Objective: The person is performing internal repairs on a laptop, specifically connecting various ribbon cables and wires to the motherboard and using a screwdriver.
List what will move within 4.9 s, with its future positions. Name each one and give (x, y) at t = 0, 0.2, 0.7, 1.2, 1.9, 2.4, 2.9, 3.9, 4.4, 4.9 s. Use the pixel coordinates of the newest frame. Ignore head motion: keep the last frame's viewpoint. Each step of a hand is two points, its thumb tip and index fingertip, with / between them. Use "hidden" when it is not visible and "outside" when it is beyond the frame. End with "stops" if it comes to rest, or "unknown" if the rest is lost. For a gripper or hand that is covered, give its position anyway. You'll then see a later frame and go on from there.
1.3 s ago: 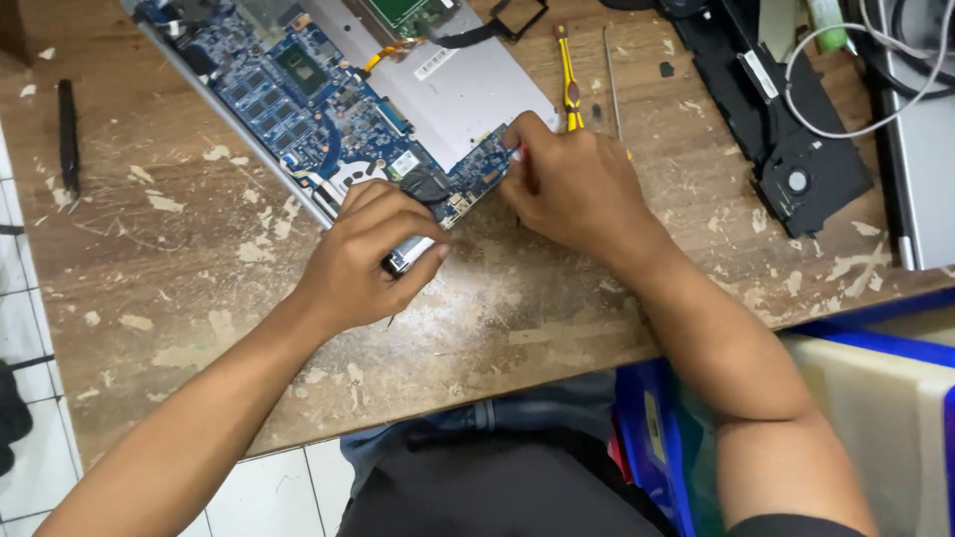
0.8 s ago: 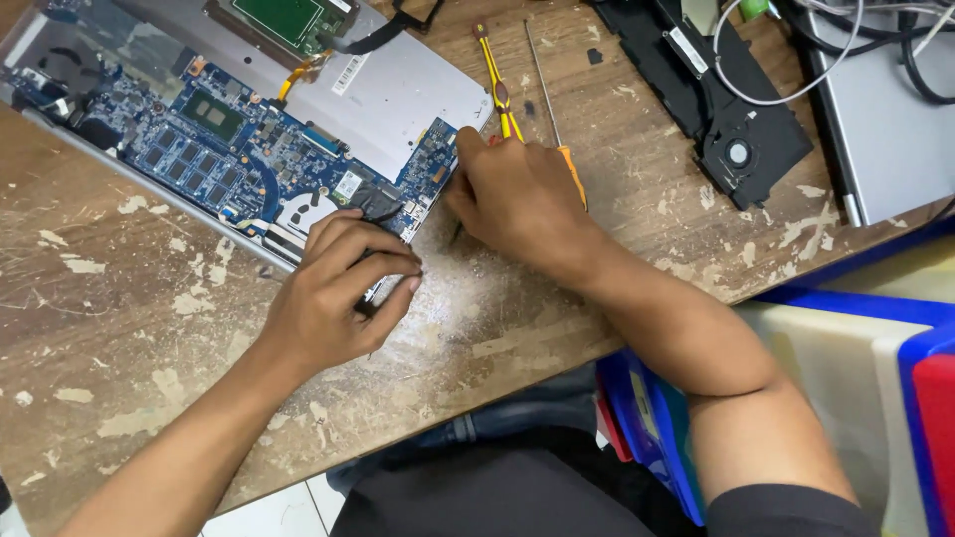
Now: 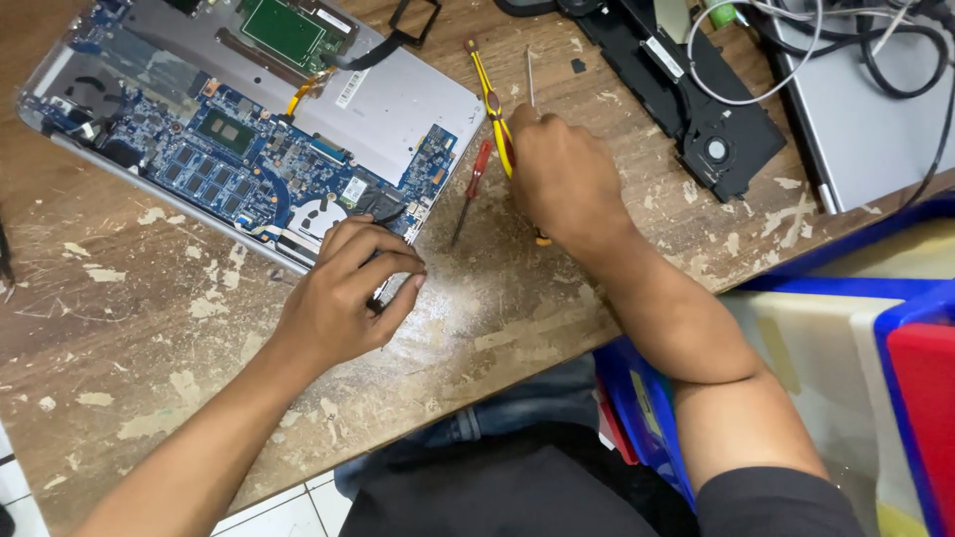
orange and black screwdriver: (536, 152) (489, 130) (462, 292) (289, 295) (202, 270) (225, 261) (229, 262) (293, 229) (292, 231) (323, 245)
left hand: (420, 276)/(422, 275) (411, 267)/(412, 262) (383, 251)/(391, 233) (371, 244)/(382, 229) (383, 256)/(386, 240) (383, 258)/(388, 238) (348, 254)/(364, 225) (366, 248)/(381, 228) (367, 249)/(382, 230) (290, 237)/(298, 206)
right hand: (528, 161)/(532, 147) (494, 162)/(497, 144) (459, 253)/(430, 284) (338, 256)/(303, 214) (332, 232)/(230, 175) (338, 226)/(240, 185) (345, 227)/(246, 188) (372, 205)/(326, 186) (372, 210)/(323, 196) (369, 253)/(380, 213)

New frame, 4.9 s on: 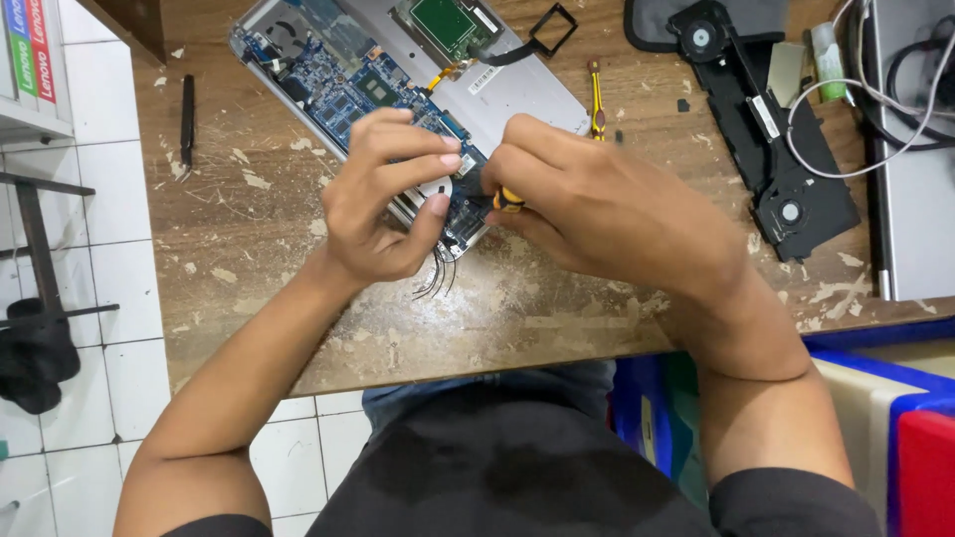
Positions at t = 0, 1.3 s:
orange and black screwdriver: (506, 198) (525, 204)
left hand: (444, 188)/(458, 167) (531, 209)/(542, 192)
right hand: (494, 216)/(513, 188) (532, 198)/(497, 208)

